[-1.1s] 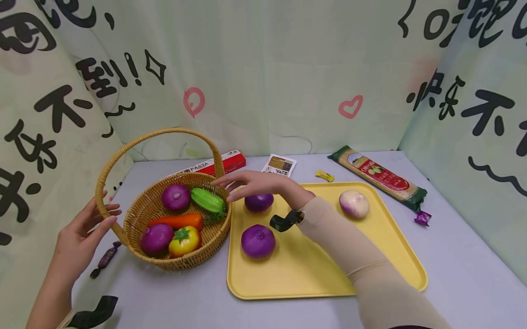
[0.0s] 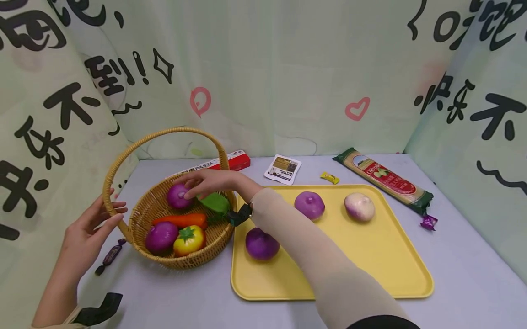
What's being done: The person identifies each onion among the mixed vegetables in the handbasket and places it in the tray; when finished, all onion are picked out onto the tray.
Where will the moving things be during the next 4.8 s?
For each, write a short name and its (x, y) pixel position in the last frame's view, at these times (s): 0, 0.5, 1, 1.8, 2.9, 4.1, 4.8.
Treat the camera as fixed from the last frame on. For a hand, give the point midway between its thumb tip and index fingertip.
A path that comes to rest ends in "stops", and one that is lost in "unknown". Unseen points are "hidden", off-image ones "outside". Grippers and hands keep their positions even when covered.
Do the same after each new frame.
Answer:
purple onion: (179, 196) (179, 196) (179, 198) (174, 201) (170, 208) (162, 210) (163, 209)
right hand: (190, 189) (186, 186) (182, 183) (176, 192) (174, 205) (169, 205) (165, 204)

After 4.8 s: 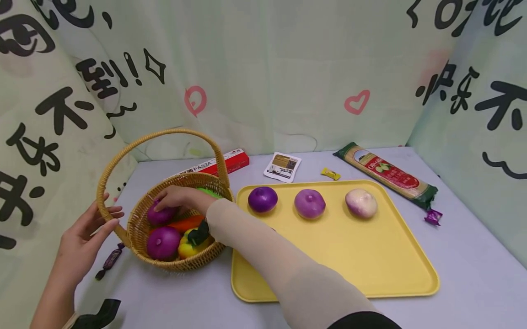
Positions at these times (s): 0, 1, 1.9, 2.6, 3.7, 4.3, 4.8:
purple onion: (161, 211) (168, 197) (177, 190) (191, 199) (227, 196) (256, 202) (274, 209)
right hand: (162, 206) (169, 194) (179, 189) (193, 197) (230, 195) (260, 200) (279, 206)

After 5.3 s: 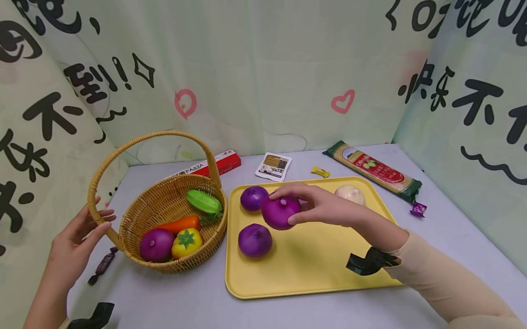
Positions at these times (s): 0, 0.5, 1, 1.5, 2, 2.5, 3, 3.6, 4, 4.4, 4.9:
purple onion: (281, 211) (294, 219) (304, 230) (307, 240) (310, 244) (315, 240) (312, 236) stops
right hand: (285, 208) (298, 216) (309, 226) (314, 235) (316, 238) (317, 231) (322, 221) (323, 206) (315, 195) (302, 190) (284, 186)

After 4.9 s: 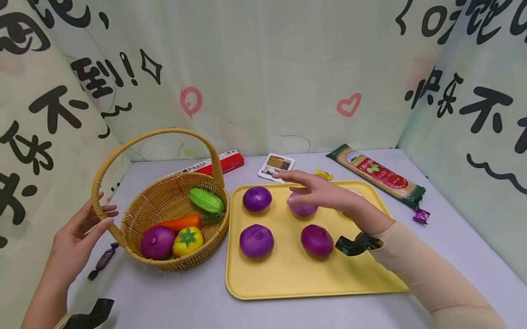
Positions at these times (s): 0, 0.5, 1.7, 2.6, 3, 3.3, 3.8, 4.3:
right hand: (288, 188) (262, 191) (207, 187) (174, 203) (162, 210) (157, 219) (160, 236) (160, 237)

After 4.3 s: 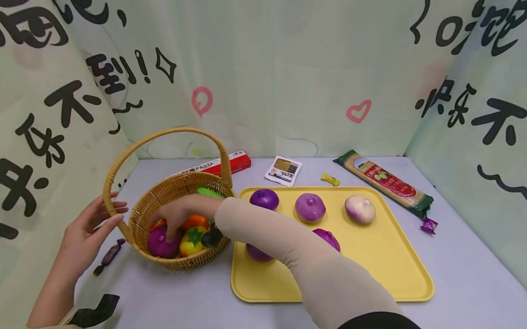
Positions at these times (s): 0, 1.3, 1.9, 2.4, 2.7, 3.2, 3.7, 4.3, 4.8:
purple onion: (163, 241) (163, 240) (161, 241) (164, 228) (168, 220) (177, 216) (191, 212) (206, 208) (225, 201)
right hand: (167, 235) (167, 240) (168, 244) (170, 231) (174, 223) (181, 218) (193, 214) (208, 210) (227, 201)

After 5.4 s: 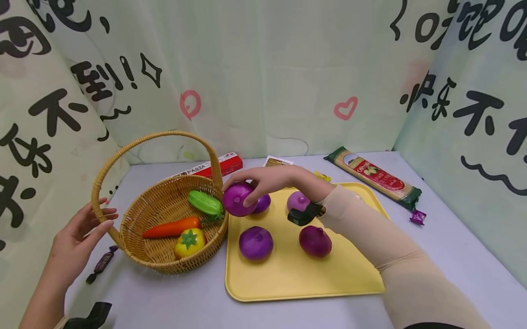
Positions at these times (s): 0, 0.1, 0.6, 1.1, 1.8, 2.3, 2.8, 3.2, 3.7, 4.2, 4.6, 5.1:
purple onion: (240, 198) (243, 197) (264, 195) (296, 194) (320, 200) (337, 216) (360, 234) (367, 245) (368, 247) (368, 246) (370, 247) (373, 247)
right hand: (241, 198) (244, 197) (267, 193) (297, 191) (323, 195) (340, 210) (363, 227) (369, 235) (371, 237) (371, 234) (373, 235) (381, 223)

